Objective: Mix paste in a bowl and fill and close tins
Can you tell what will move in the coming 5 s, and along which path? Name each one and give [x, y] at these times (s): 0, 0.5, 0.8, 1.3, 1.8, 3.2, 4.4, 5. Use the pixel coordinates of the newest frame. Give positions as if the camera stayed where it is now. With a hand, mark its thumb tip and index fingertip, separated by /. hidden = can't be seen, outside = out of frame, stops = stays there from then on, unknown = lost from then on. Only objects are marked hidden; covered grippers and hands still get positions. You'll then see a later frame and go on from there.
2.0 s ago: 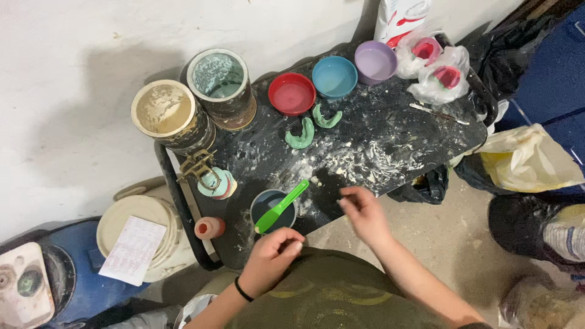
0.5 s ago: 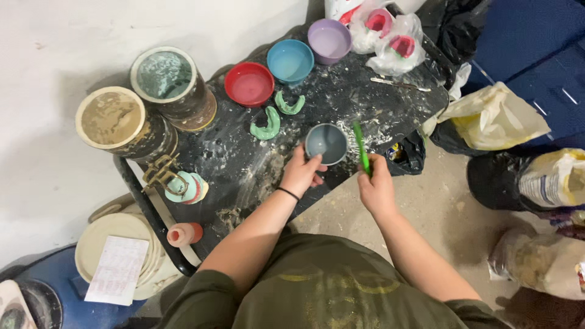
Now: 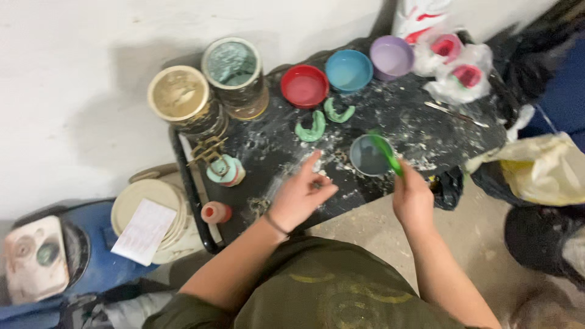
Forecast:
green spatula: [388, 154] [397, 163] [422, 171] [422, 157] [354, 162] [408, 154] [349, 180] [379, 163]
tall cream-rimmed canister of beige powder: [188, 103] [185, 101] [135, 79] [322, 175] [330, 169] [328, 154] [328, 166] [327, 161]
left hand: [337, 187]/[319, 153] [192, 119]/[171, 114] [154, 117]/[124, 114] [318, 204]/[304, 188] [340, 203]/[336, 178] [332, 186]/[324, 168] [343, 202]/[338, 182] [340, 193]/[331, 175]
right hand: [398, 175]/[400, 161] [400, 189]/[403, 176] [418, 197]/[422, 186] [440, 174]/[449, 168] [355, 169]/[351, 160] [438, 156]/[432, 152] [356, 174]/[353, 173] [404, 162]/[399, 158]

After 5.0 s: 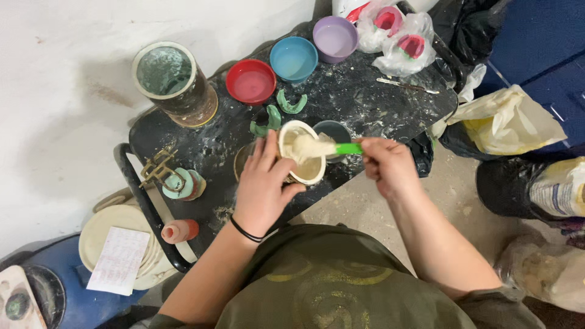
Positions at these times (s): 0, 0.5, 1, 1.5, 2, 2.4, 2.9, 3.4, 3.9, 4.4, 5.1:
green spatula: [338, 148] [348, 142] [308, 172] [315, 172] [338, 149] [351, 149] [355, 149] [305, 167] [308, 177] [332, 158] [357, 145]
left hand: [304, 186]/[291, 170] [290, 180]/[277, 164] [307, 200]/[296, 185] [307, 197]/[298, 180] [300, 190]/[288, 173] [283, 181]/[271, 166] [293, 187]/[281, 172] [304, 201]/[296, 183] [305, 200]/[294, 183] [302, 193]/[292, 174] [291, 186]/[278, 169]
right hand: [363, 142]/[358, 140] [361, 162]/[358, 153] [304, 173]/[301, 166] [326, 165]/[320, 163] [361, 144]/[357, 140] [358, 155]/[355, 146] [364, 152]/[362, 147] [307, 176]/[305, 167] [320, 169]/[314, 167] [353, 154]/[348, 149] [371, 152]/[368, 144]

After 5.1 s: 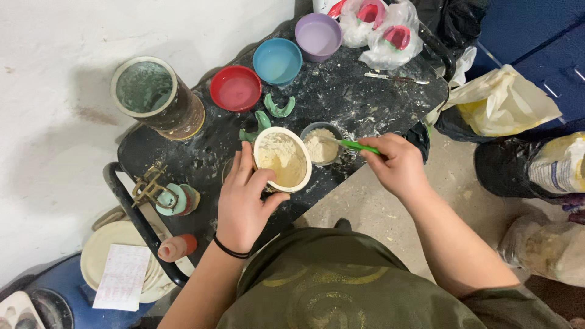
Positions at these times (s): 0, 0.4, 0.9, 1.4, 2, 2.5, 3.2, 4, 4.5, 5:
small gray mixing bowl: [321, 143] [321, 143] [321, 143] [321, 143] [321, 143] [321, 143] [318, 141] [294, 152] [296, 148] [266, 163]
green spatula: [350, 144] [348, 147] [358, 147] [294, 214] [342, 160] [341, 166] [363, 164] [308, 180] [293, 184] [239, 212]
tall cream-rimmed canister of beige powder: [272, 162] [273, 162] [273, 168] [276, 171] [275, 168] [249, 174] [57, 121] [90, 143] [75, 131] [117, 141]
left hand: [285, 192]/[271, 176] [287, 192]/[272, 178] [290, 198]/[277, 184] [302, 205]/[289, 189] [294, 199]/[281, 185] [255, 207]/[237, 197] [54, 157]/[30, 163] [99, 155]/[73, 165] [94, 142]/[67, 153] [141, 155]/[117, 161]
right hand: [364, 150]/[361, 142] [362, 148]/[361, 141] [384, 140]/[381, 130] [301, 180]/[297, 176] [366, 140]/[361, 135] [352, 141]/[348, 135] [336, 131]/[333, 143] [314, 138]/[312, 143] [314, 133]/[316, 141] [284, 151]/[285, 152]

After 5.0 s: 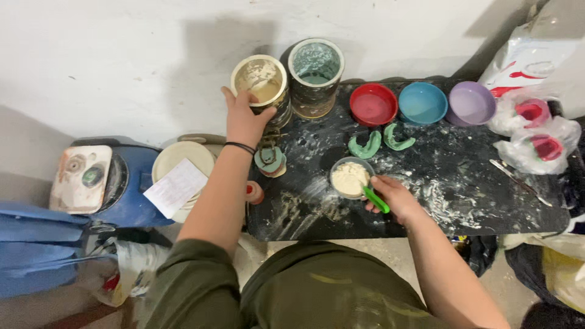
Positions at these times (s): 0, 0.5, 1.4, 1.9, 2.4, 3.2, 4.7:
small gray mixing bowl: [352, 177] [352, 178] [390, 185] [389, 186] [386, 185] [387, 185] [387, 193]
green spatula: [373, 197] [412, 205] stops
blue bowl: [423, 103] [422, 103] [455, 155] [449, 181] [442, 182] [440, 181] [425, 112]
left hand: [274, 110]/[256, 103] [336, 182]/[326, 165] [371, 175]/[375, 164] [370, 174]/[376, 165] [370, 174]/[376, 165] [368, 174]/[375, 166] [365, 183]/[374, 170]
right hand: [371, 178]/[368, 179] [420, 132]/[433, 122] [447, 185]/[457, 179] [437, 211]/[447, 209] [432, 212]/[440, 210] [432, 212]/[439, 210] [415, 135]/[426, 131]

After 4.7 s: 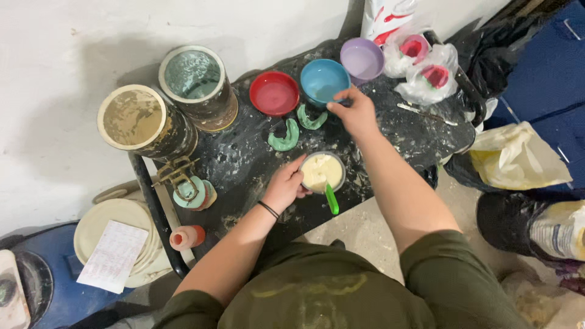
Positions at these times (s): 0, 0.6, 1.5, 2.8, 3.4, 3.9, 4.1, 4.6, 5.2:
green spatula: [331, 197] [331, 197] [365, 188] [346, 179] [350, 174] [351, 174] [351, 188] [350, 192] [342, 189]
blue bowl: [324, 82] [320, 72] stops
left hand: [300, 171]/[304, 155] [306, 179]/[310, 160] [329, 204]/[318, 156] [331, 201]/[318, 160] [331, 197]/[320, 162] [331, 200]/[319, 157] stops
right hand: [327, 107]/[335, 99] [348, 115]/[350, 88] [353, 190]/[353, 180] [331, 185]/[329, 177] [337, 179]/[334, 172] [337, 178]/[336, 172] [339, 193]/[338, 187] [338, 196]/[336, 188] [329, 195]/[328, 188]

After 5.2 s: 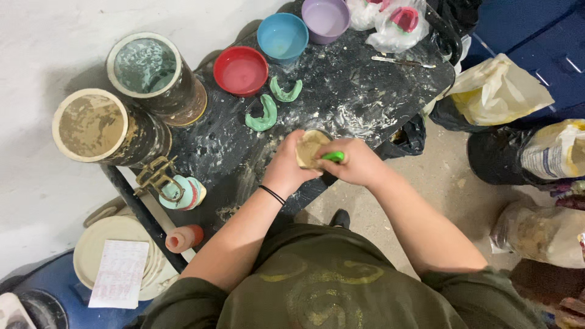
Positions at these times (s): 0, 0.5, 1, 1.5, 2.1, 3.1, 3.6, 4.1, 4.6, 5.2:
blue bowl: [282, 37] [282, 37] [282, 37] [282, 39] [350, 104] [351, 126] [350, 126] [349, 126] [340, 93] [284, 45]
left hand: [322, 172]/[302, 131] [319, 170]/[301, 132] [319, 173]/[298, 132] [315, 184]/[290, 136] [322, 174]/[300, 131] [319, 174]/[301, 131] [319, 174]/[301, 131] [318, 173]/[301, 130] [319, 173]/[299, 131] [318, 178]/[298, 136]
right hand: [319, 166]/[316, 159] [320, 165]/[318, 158] [347, 135]/[321, 135] [289, 67]/[293, 58] [353, 137]/[366, 126] [355, 153]/[366, 149] [357, 153]/[366, 148] [356, 154]/[366, 149] [349, 124]/[357, 114] [291, 70]/[296, 63]

